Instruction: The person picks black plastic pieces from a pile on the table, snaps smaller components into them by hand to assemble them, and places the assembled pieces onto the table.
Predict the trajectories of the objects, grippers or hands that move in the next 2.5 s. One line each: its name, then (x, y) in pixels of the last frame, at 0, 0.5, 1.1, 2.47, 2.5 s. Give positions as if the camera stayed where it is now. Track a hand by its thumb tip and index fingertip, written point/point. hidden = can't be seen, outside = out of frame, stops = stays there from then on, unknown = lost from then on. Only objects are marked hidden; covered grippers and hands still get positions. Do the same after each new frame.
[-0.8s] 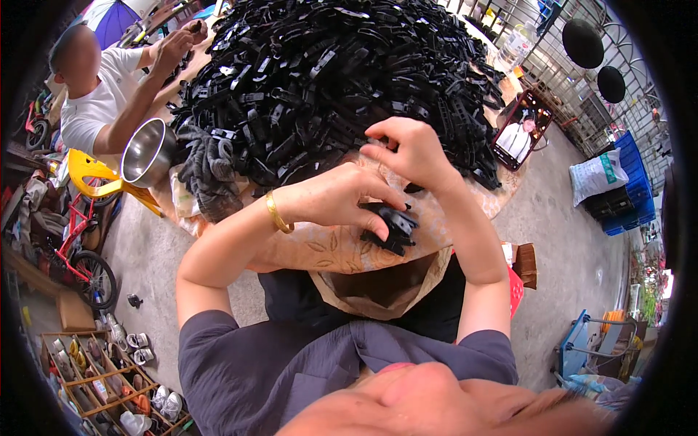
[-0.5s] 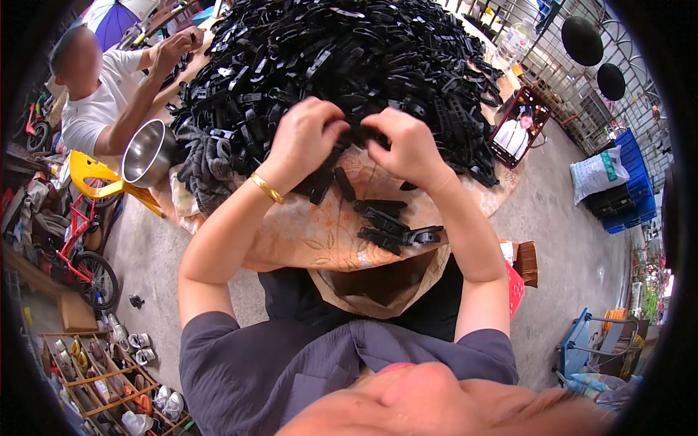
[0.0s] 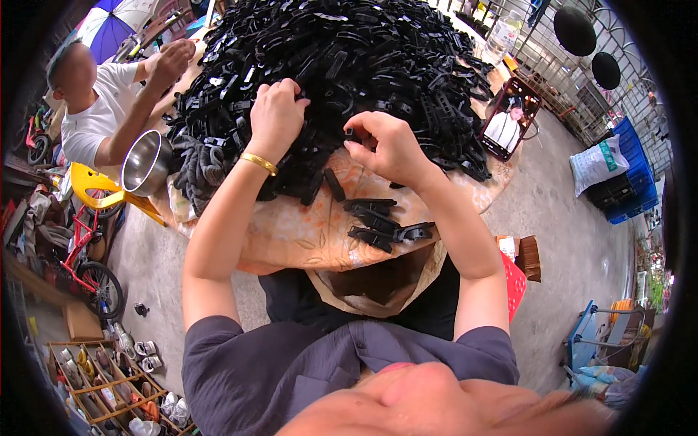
black plastic clip body: hidden (322, 100) (336, 120) (351, 123) (351, 123)
small black plastic insert: (356, 135) (360, 120) (355, 115) (362, 111) (361, 115)
left hand: (304, 100)/(295, 90) (324, 119)/(310, 87) (343, 135)/(345, 112) (346, 129)/(344, 113) (347, 130)/(345, 114)
right hand: (352, 146)/(351, 128) (355, 123)/(356, 114) (356, 119)/(361, 112) (357, 130)/(363, 103) (356, 134)/(360, 103)

